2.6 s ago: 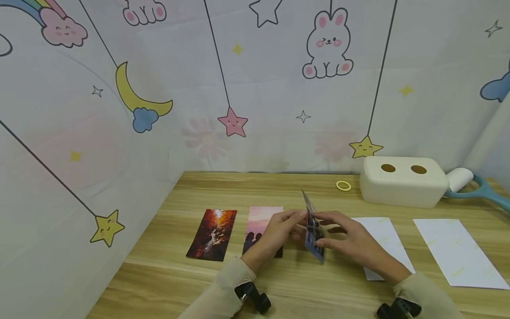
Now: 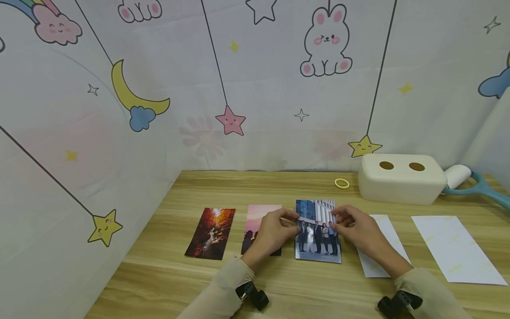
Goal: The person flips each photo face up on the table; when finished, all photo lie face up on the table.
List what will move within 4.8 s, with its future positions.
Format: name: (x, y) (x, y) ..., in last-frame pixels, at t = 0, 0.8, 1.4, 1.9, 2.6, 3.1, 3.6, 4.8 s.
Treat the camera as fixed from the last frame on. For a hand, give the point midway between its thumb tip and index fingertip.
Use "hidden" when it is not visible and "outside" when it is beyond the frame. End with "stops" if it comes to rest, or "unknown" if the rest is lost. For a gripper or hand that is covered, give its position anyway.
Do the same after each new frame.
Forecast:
left hand: (295, 223) (296, 226) (295, 225) (297, 224) (334, 235) (360, 247) (367, 256) (364, 252)
right hand: (325, 219) (324, 223) (324, 225) (327, 221) (366, 213) (382, 218) (381, 222) (390, 228)

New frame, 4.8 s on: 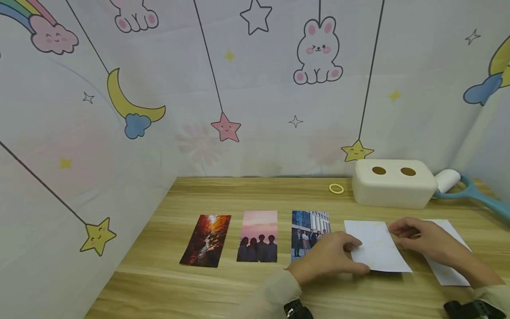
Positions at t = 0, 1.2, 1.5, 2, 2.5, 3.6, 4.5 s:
photo of a blue and orange sunset: (375, 245) (375, 246) (372, 246) (367, 247) (364, 236) (362, 234) (366, 230)
left hand: (359, 256) (354, 251) (354, 246) (355, 241) (355, 231) (346, 222) (343, 220)
right hand: (384, 232) (377, 232) (373, 231) (364, 233) (358, 229) (359, 225) (371, 217)

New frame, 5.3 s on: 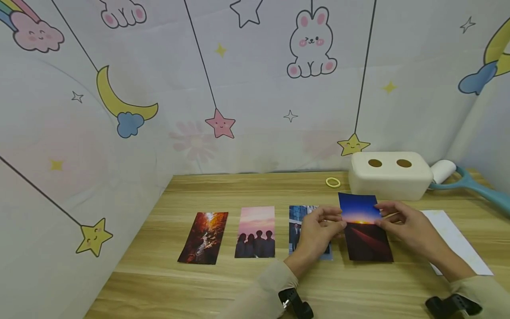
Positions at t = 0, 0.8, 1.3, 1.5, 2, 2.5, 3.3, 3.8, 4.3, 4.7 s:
left hand: (339, 217) (340, 227) (340, 232) (341, 233) (341, 234) (342, 234) (353, 234) (383, 240) (411, 248) (424, 251)
right hand: (368, 213) (370, 218) (370, 220) (370, 220) (370, 220) (369, 221) (380, 213) (414, 206) (441, 210) (446, 216)

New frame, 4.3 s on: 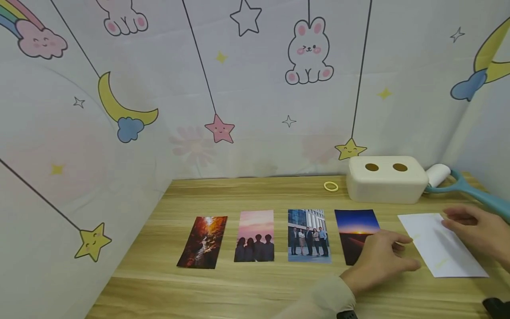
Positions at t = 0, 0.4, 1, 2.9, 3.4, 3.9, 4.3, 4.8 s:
family portrait photo: (440, 244) (440, 244) (439, 245) (440, 238) (443, 241) (438, 239) (432, 240) (429, 232)
left hand: (408, 250) (420, 253) (425, 254) (425, 251) (425, 253) (423, 244) (422, 238) (415, 225)

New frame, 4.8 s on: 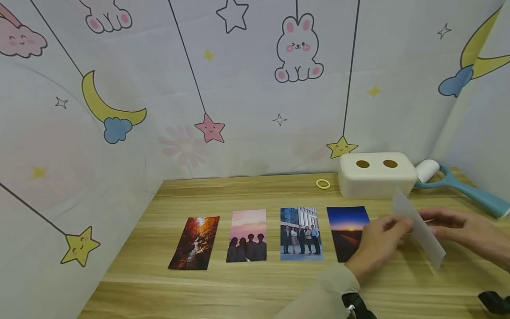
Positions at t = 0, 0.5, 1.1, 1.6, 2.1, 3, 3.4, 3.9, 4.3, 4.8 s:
left hand: (405, 222) (403, 216) (398, 218) (395, 218) (389, 217) (387, 226) (385, 228) stops
right hand: (411, 217) (407, 216) (407, 214) (416, 208) (417, 213) (416, 218) (415, 220) stops

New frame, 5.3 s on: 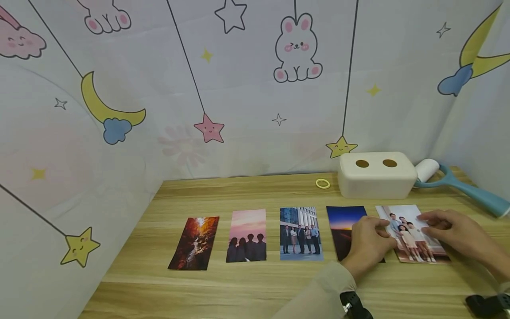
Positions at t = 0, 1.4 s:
left hand: (385, 231) (341, 209)
right hand: (413, 222) (417, 198)

